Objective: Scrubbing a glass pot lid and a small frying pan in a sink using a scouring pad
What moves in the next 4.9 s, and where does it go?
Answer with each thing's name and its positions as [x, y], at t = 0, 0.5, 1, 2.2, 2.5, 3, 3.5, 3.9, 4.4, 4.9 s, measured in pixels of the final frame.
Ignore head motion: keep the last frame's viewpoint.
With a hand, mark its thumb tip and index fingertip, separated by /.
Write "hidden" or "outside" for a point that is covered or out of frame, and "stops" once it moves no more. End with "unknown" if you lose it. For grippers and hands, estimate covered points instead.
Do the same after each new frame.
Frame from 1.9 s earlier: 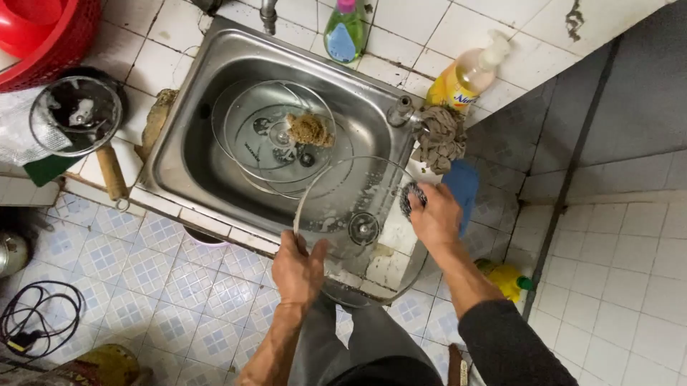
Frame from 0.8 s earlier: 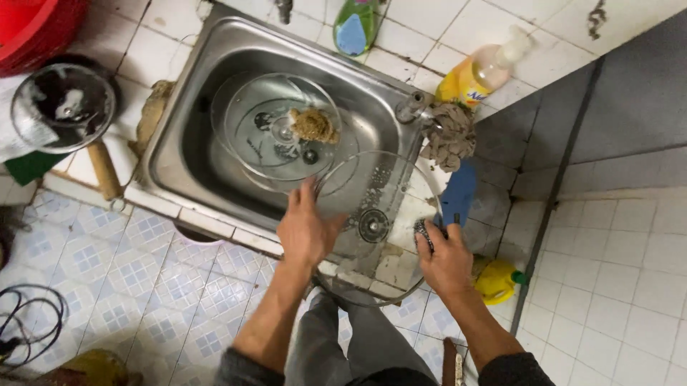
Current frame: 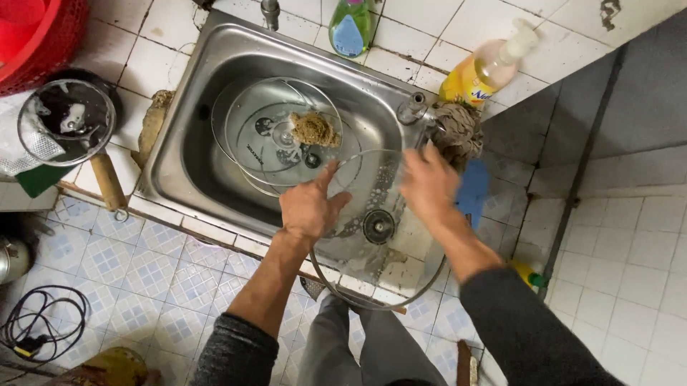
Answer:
steel wool scourer: hidden hidden hidden [371, 164] [429, 182] [365, 166] [387, 168] [401, 186] [400, 177] [393, 164]
left hand: [350, 198]/[334, 163] [349, 200]/[332, 170] [343, 201]/[324, 172] [342, 208]/[321, 184] [342, 207]/[323, 184] [341, 206]/[324, 185] [339, 210]/[322, 190] stops
right hand: [399, 171]/[406, 166] [384, 170]/[384, 164] [389, 164]/[391, 163] [371, 178]/[374, 159] [426, 189]/[443, 180] [361, 175]/[373, 166] [380, 168]/[397, 169] [397, 208]/[414, 169] [391, 180]/[403, 174] [386, 163]/[393, 159]

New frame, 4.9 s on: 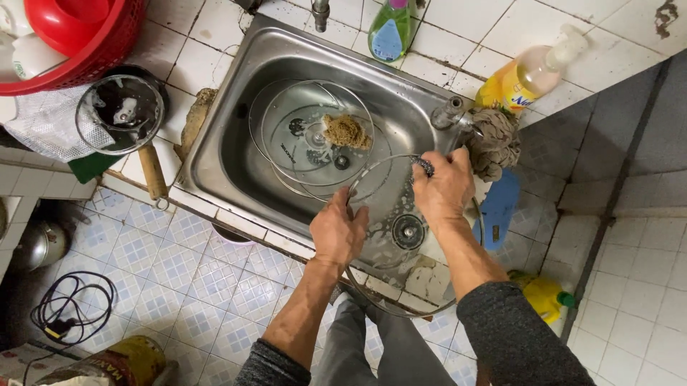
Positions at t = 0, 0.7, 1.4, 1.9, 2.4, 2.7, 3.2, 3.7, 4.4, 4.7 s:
steel wool scourer: [424, 167] hidden hidden hidden [473, 220] [470, 219] [469, 209] [466, 203] [453, 206] [450, 209]
left hand: [369, 213]/[351, 193] [370, 212]/[354, 194] [363, 210]/[350, 197] [361, 212]/[347, 195] [362, 213]/[349, 203] [362, 224]/[345, 197] [379, 188]/[363, 193] [372, 185]/[366, 172] [366, 187]/[360, 173] [366, 187]/[359, 175]
right hand: [417, 166]/[424, 162] [404, 161]/[409, 161] [391, 162]/[395, 163] [441, 172]/[449, 168] [469, 205]/[485, 201] [469, 201]/[471, 194] [468, 192]/[477, 193] [464, 189]/[474, 189] [451, 201]/[455, 192] [441, 205]/[448, 199]

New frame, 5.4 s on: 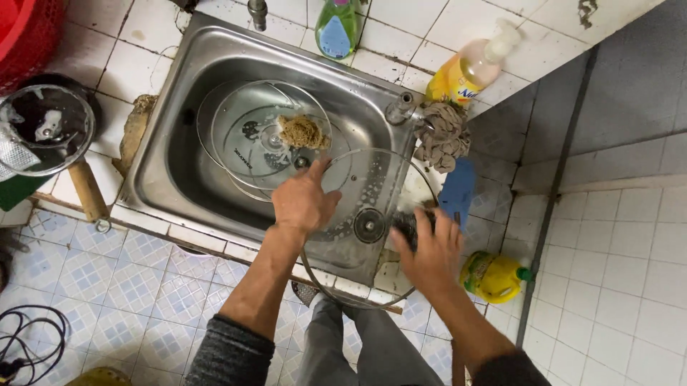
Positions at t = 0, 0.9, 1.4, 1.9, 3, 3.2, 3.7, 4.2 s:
steel wool scourer: [408, 228] [419, 196] [370, 233] [412, 207] hidden hidden [418, 227] [423, 199]
left hand: [338, 197]/[326, 162] [324, 203]/[313, 171] [325, 200]/[312, 171] [322, 201]/[309, 172] [314, 204]/[300, 185] [314, 207]/[302, 188] [312, 233]/[300, 228] [330, 200]/[308, 204]
right hand: [393, 232]/[417, 213] [415, 202]/[421, 187] [361, 246]/[359, 229] [407, 214]/[414, 203] [412, 245]/[419, 246] [419, 213]/[426, 212] [407, 232]/[418, 225] [413, 208]/[424, 204]

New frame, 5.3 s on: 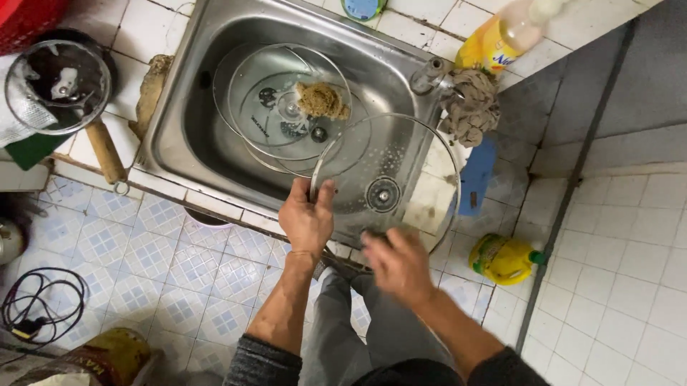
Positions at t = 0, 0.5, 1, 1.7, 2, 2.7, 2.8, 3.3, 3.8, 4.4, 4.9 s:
large glass pot lid with metal rim: [384, 194] [384, 190] [385, 189] [383, 189] [380, 189] [382, 186] [382, 188] [380, 186] [378, 191] [367, 189] [365, 184]
steel wool scourer: [371, 239] [346, 238] [354, 236] hidden hidden hidden [339, 210] [373, 155] [390, 81] [380, 94] [374, 102]
yellow-brown scouring sponge: [321, 101] [321, 101] [321, 101] [321, 101] [321, 101] [321, 101] [321, 101] [321, 101] [321, 101] [318, 100] [387, 111]
left hand: [329, 183]/[318, 193] [319, 183]/[314, 198] [320, 181]/[316, 196] [319, 182]/[317, 196] [314, 186]/[314, 201] [310, 188]/[316, 203] [308, 188]/[316, 205] [333, 196]/[315, 210] [334, 205]/[327, 211] [311, 199]/[318, 201] [304, 193]/[315, 198]
right hand: [367, 253]/[366, 244] [341, 244]/[333, 237] [356, 250]/[341, 252] [386, 229]/[380, 221] [383, 218]/[377, 208] [355, 186]/[356, 174] [331, 219]/[325, 209] [361, 162]/[366, 134] [380, 88]/[391, 60] [338, 95]/[327, 99] [416, 126]/[406, 104]

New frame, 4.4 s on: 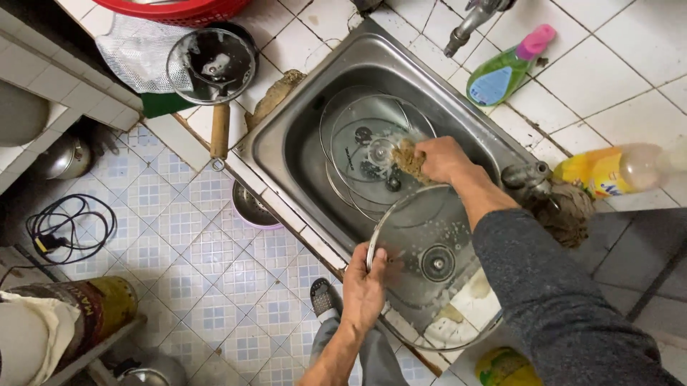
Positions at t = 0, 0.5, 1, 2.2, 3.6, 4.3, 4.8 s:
yellow-brown scouring sponge: [410, 160] [493, 203] [397, 244] [489, 271] [423, 285] [499, 267] [443, 189]
left hand: [382, 252]/[385, 256] [378, 243]/[383, 251] [375, 240]/[382, 252] [376, 248]/[387, 258] [384, 253]/[382, 252] [369, 254]/[375, 267] [394, 265]/[390, 276]
right hand: [431, 163]/[418, 162] [520, 228]/[515, 204] [390, 265]/[390, 248] [486, 284]/[490, 269] [431, 311]/[424, 291] [500, 280]/[508, 269] [443, 200]/[443, 180]

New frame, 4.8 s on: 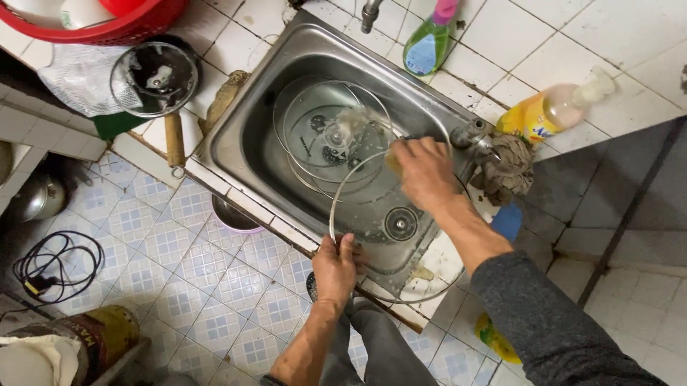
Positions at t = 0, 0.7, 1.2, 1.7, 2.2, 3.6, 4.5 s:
large glass pot lid with metal rim: [403, 224] [404, 228] [401, 223] [400, 222] [384, 229] [369, 218] [357, 211]
yellow-brown scouring sponge: [397, 160] [377, 166] [378, 170] [379, 173] [380, 177] [362, 165] [352, 167]
left hand: [359, 236]/[358, 247] [359, 234]/[355, 250] [352, 221]/[350, 234] [351, 219]/[349, 232] [335, 239]/[333, 253] [319, 192]/[322, 204] [313, 186]/[317, 194]
right hand: [400, 170]/[395, 151] [381, 164]/[380, 163] [347, 185]/[347, 189] [346, 185]/[346, 189] [379, 173]/[380, 159] [362, 165]/[361, 156] [347, 152]/[351, 146]

